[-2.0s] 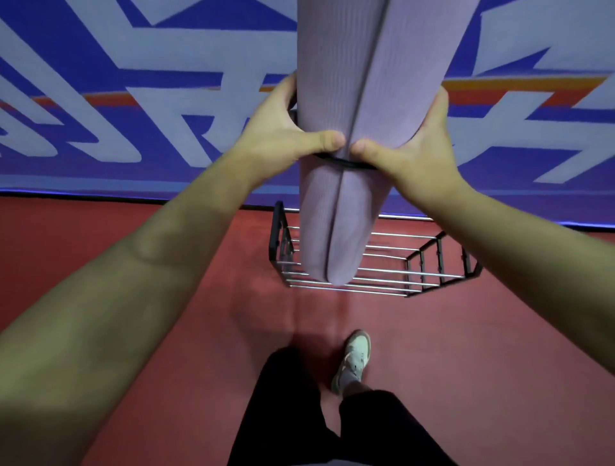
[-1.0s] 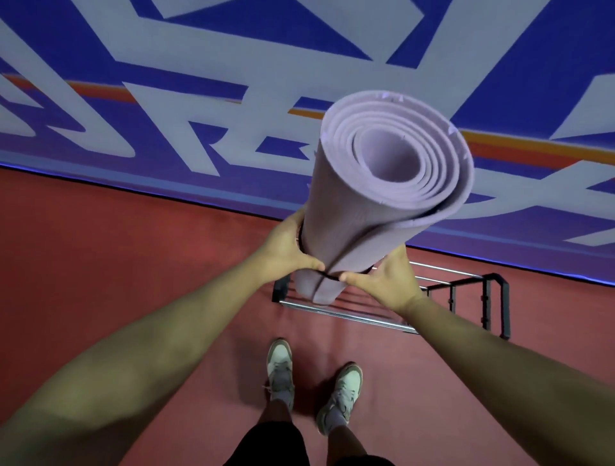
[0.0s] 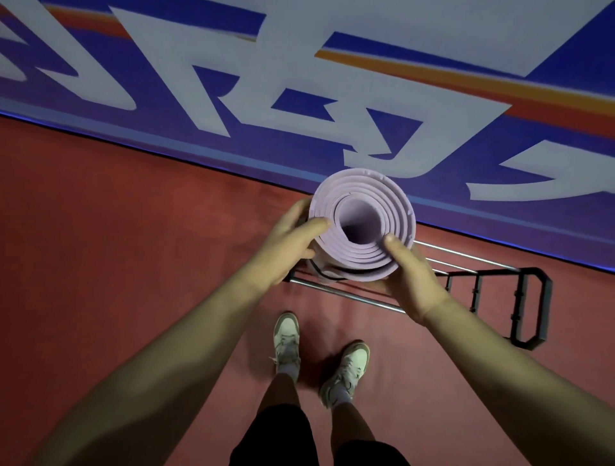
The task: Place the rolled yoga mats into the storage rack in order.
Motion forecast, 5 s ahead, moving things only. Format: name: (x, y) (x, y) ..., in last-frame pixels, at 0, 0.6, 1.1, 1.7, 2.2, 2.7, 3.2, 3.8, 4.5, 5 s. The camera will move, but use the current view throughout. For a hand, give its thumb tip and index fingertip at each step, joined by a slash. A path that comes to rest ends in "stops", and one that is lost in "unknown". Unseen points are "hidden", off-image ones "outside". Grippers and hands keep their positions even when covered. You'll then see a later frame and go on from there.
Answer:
lilac rolled yoga mat: (358, 231) (360, 234) (339, 249) (338, 242) (338, 215) stops
left hand: (330, 224)/(329, 203) (331, 226)/(330, 210) (315, 237)/(317, 223) (316, 244)/(308, 213) (298, 295)/(285, 273) outside outside outside outside outside
right hand: (378, 234)/(368, 225) (379, 261)/(365, 245) (345, 246)/(349, 242) (330, 256)/(356, 228) (331, 292)/(366, 266) outside/(299, 454) outside outside outside outside

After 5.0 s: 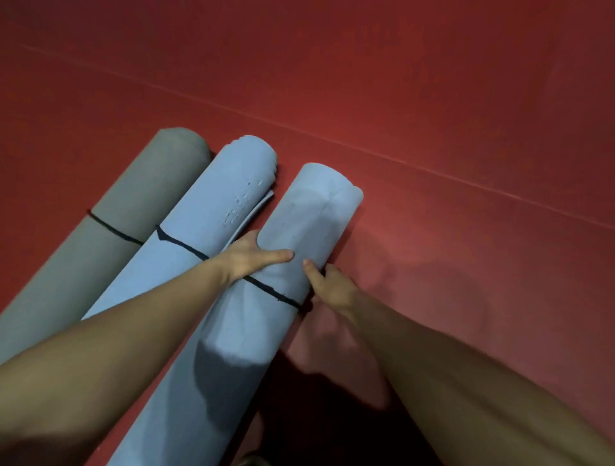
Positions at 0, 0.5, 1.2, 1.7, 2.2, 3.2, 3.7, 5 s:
blue-grey evenly rolled yoga mat: (258, 312) (310, 230) outside hidden hidden outside outside outside
left hand: (296, 254)/(278, 243) (356, 165)/(335, 140) unknown
right hand: (296, 258)/(313, 271) (344, 175)/(385, 169) unknown

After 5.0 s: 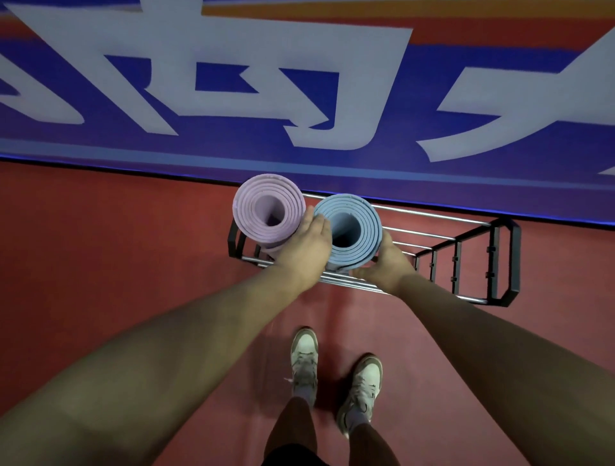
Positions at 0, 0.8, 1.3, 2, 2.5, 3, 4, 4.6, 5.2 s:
left hand: (319, 254)/(325, 210) outside/(258, 437) outside outside outside outside outside outside outside
right hand: (345, 274)/(368, 228) outside/(310, 418) outside outside outside outside outside outside outside

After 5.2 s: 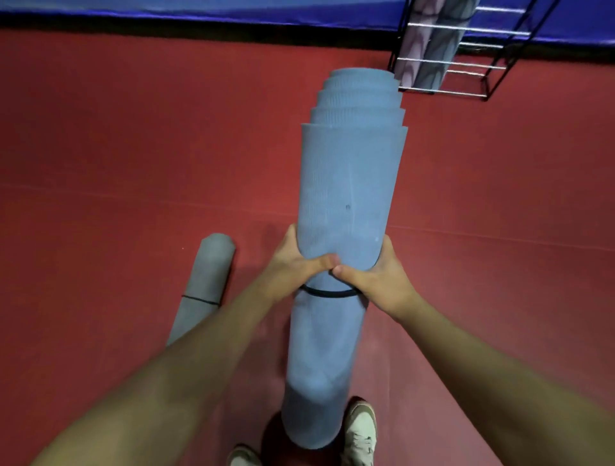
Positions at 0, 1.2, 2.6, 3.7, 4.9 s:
light blue rolled yoga mat with a cone-shaped end: (336, 259) outside outside outside (478, 63)
left hand: (337, 261)/(316, 228) outside outside outside outside
right hand: (332, 273)/(354, 237) outside outside outside outside

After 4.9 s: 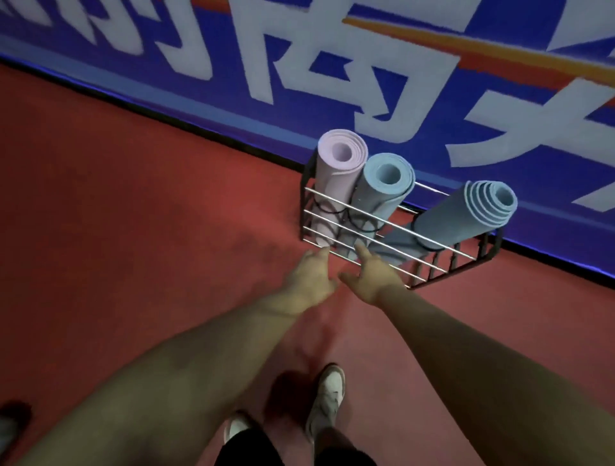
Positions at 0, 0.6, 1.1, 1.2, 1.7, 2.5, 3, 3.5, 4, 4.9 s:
grey-green rolled yoga mat: (8, 430) (8, 430) (8, 430) (8, 430) (8, 430) outside outside (2, 421) (79, 441) (381, 331)
left hand: (338, 279)/(325, 247) outside outside outside outside outside outside outside outside (359, 412)/(373, 305)
right hand: (341, 274)/(356, 241) outside outside outside outside outside outside outside outside (398, 414)/(427, 361)

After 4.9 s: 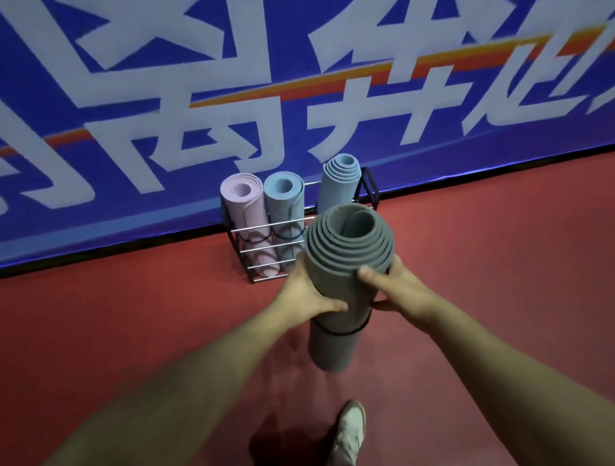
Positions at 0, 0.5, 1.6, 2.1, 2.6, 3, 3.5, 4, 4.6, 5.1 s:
light blue rolled yoga mat with a cone-shaped end: (336, 190) (336, 190) (316, 212) (317, 207) (320, 196) (329, 186) (343, 172) stops
grey-green rolled yoga mat: (344, 283) (382, 213) (389, 165) (401, 105) (412, 70) (416, 64) (438, 47) (378, 177) (356, 217) (359, 214)
left hand: (348, 309)/(317, 249) (388, 213)/(377, 212) (334, 195)/(324, 183) (320, 178)/(321, 179) (338, 186)/(333, 180) (407, 113)/(380, 75) (349, 148)/(340, 159) (361, 158)/(361, 173) (347, 202)/(337, 208) (334, 194)/(327, 189)
right hand: (351, 266)/(358, 248) (387, 197)/(389, 209) (412, 148)/(403, 153) (430, 71)/(424, 80) (441, 33)/(433, 48) (443, 18)/(438, 33) (460, 10)/(454, 26) (389, 166)/(385, 170) (350, 208)/(353, 214) (357, 148)/(366, 167)

